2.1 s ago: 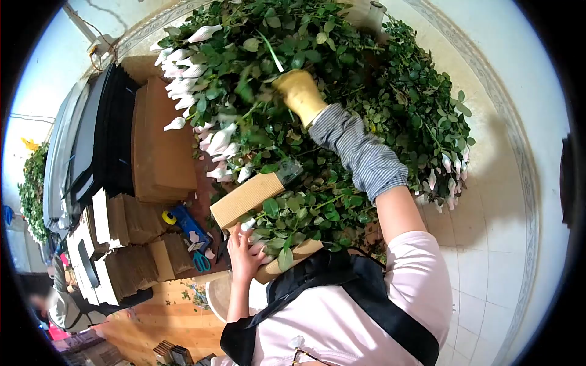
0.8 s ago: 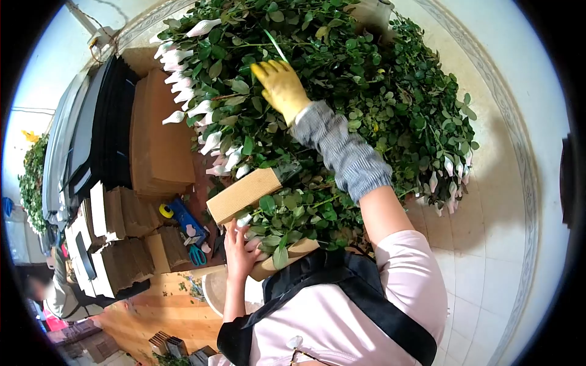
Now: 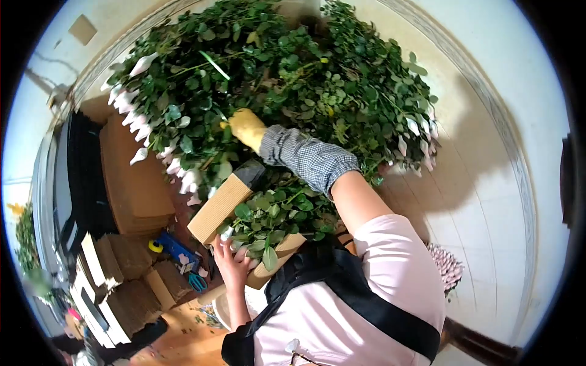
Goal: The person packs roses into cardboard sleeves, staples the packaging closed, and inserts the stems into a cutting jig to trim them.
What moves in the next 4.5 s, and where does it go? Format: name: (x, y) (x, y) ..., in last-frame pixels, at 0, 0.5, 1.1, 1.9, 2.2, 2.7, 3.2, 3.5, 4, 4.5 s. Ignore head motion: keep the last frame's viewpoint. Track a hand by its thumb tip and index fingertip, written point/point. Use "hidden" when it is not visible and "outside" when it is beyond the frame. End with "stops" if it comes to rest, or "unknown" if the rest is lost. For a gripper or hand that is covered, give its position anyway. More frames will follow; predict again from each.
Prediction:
long-stemmed pink rose: (233, 124) (232, 134) (231, 104) hidden hidden hidden hidden hidden hidden hidden
long-stemmed pink rose: (186, 41) (186, 41) (186, 41) (186, 41) (196, 48) (192, 83) (237, 142) hidden hidden hidden
long-stemmed pink rose: hidden hidden hidden hidden hidden hidden hidden (180, 36) (195, 31) (269, 200)
right hand: (236, 129)/(235, 128) (241, 142)/(242, 144) (238, 117)/(229, 104) (220, 110)/(207, 96) (198, 39)/(194, 35) (195, 68)/(180, 64) (244, 138)/(237, 133) (190, 46)/(185, 31) (221, 24)/(216, 16) (304, 178)/(292, 174)

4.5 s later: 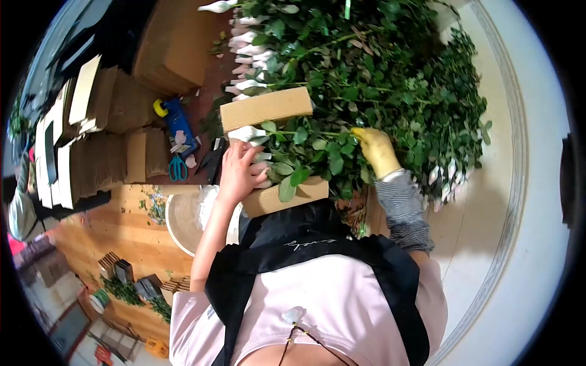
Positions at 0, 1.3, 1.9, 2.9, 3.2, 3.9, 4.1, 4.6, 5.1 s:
long-stemmed pink rose: (320, 134) (301, 134) (301, 134) (304, 120) (303, 122) (297, 124) (292, 122) stops
white mesh bud covers: hidden (222, 175) (201, 169) (247, 138) (196, 149) (176, 224) hidden hidden hidden
left hand: (261, 171)/(258, 148) (214, 178)/(216, 183) (195, 171)/(201, 172) (251, 137)/(244, 140) (190, 149)/(191, 149) (179, 220)/(164, 217) (193, 197)/(194, 199) (241, 173)/(242, 167) (258, 177)/(253, 165)
right hand: (363, 138)/(356, 127) (286, 176)/(292, 175) (277, 166)/(281, 159) (281, 138)/(282, 139) (273, 135)/(275, 133) (274, 140)/(281, 136) (269, 160)/(265, 151) (269, 180)/(271, 161) (265, 159)/(264, 147)

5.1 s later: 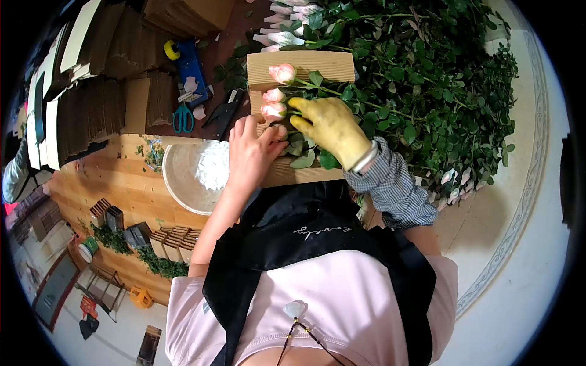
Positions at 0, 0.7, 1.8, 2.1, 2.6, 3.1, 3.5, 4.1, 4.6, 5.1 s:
corrugated cardboard rose sleeve: (300, 119) (300, 119) (300, 119) (300, 119) (300, 119) (300, 119) (300, 119) (300, 119) (303, 111) (298, 102)
small cardboard divider: (136, 105) (136, 105) (136, 105) (136, 105) (136, 105) (134, 101) (283, 119) (283, 122) (282, 117) (284, 106)
long-stemmed pink rose: (335, 91) (335, 91) (322, 97) (318, 95) hidden hidden hidden hidden hidden hidden
left hand: (279, 144)/(277, 130) (273, 111)/(262, 97) (277, 115)/(264, 102) (237, 111)/(245, 106) (180, 106)/(170, 98) (142, 110)/(132, 102) (283, 122)/(265, 121) (290, 143)/(291, 102) (286, 135)/(286, 104) (281, 138)/(285, 111)
right hand: (292, 125)/(292, 110) (291, 117)/(297, 106) (287, 109)/(278, 89) (291, 123)/(288, 103) (286, 141)/(287, 119) (286, 141)/(292, 123) (301, 127)/(297, 115) (297, 139)/(297, 120) (329, 156)/(333, 116) (296, 125)/(303, 113)

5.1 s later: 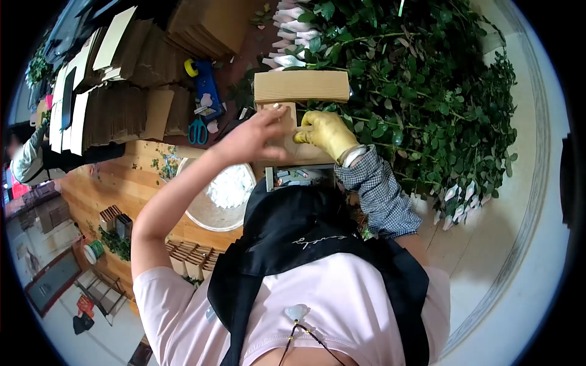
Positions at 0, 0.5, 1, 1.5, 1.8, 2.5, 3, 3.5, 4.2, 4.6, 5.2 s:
corrugated cardboard rose sleeve: (300, 119) (301, 130) stops
black plier stapler: (236, 123) (236, 123) (236, 123) (236, 123) (236, 128) (244, 149) (246, 173) (249, 171) (244, 121) (246, 131) (361, 167)
left hand: (281, 147)/(286, 124) (279, 160)/(285, 136) (279, 154)/(273, 129) (244, 149)/(232, 133) (235, 147)/(225, 124) (232, 172)/(229, 139) (248, 187)/(238, 163) (230, 175)/(234, 160) (243, 120)/(249, 129) (246, 128)/(249, 135) (307, 152)/(310, 129)
right hand: (297, 138)/(303, 128) (310, 107)/(307, 92) (330, 134)/(328, 108) (288, 150)/(274, 129) (288, 148)/(275, 129) (290, 146)/(280, 132) (291, 145)/(283, 133) (287, 146)/(278, 133) (286, 140)/(277, 130) (289, 152)/(282, 134) (369, 181)/(378, 173)

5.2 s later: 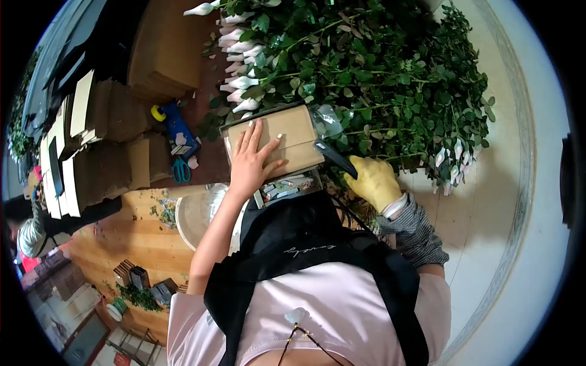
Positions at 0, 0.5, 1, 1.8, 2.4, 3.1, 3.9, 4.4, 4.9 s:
black plier stapler: (337, 160) (324, 149) (376, 145) (215, 183) (202, 172) (207, 164) stops
strip of clear tape: hidden hidden hidden hidden hidden hidden (192, 177) (307, 136) (329, 148)
left hand: (281, 162)/(276, 139) (279, 159)/(278, 146) (316, 159)/(320, 141) (216, 194)/(200, 180) (204, 188)/(192, 179) (201, 193)/(197, 186) (188, 157)/(194, 163) (286, 96)/(285, 97) (322, 155)/(325, 118)
right hand: (347, 171)/(355, 161) (331, 175)/(331, 167) (373, 164)/(368, 154) (189, 153)/(188, 146) (195, 159)/(203, 155) (227, 140)/(246, 146) (203, 212)/(207, 212) (329, 170)/(318, 183) (340, 171)/(332, 169)

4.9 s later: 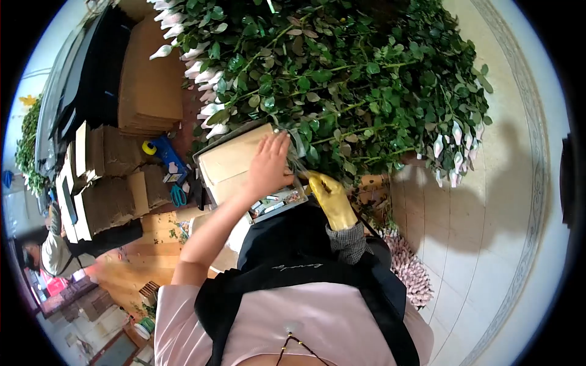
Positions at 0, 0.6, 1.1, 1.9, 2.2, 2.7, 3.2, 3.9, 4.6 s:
corrugated cardboard rose sleeve: (244, 163) (244, 163) (245, 164) (287, 208) (250, 207) (226, 210) (238, 321) (308, 309) (291, 307)
left hand: (290, 167)/(286, 130) (294, 135)/(285, 121) (216, 196)/(217, 196) (192, 247)/(170, 181) (182, 241)/(171, 186) (193, 287)/(178, 271) (248, 338)/(248, 336) (309, 317)/(320, 315) (301, 298)/(303, 295)
right hand: (309, 181)/(303, 179) (303, 180)/(307, 175) (309, 167)/(299, 159) (336, 150)/(331, 115) (259, 151)/(257, 118) (178, 227)/(173, 217) (234, 344)/(231, 340) (303, 329)/(302, 328) (248, 286)/(247, 281)

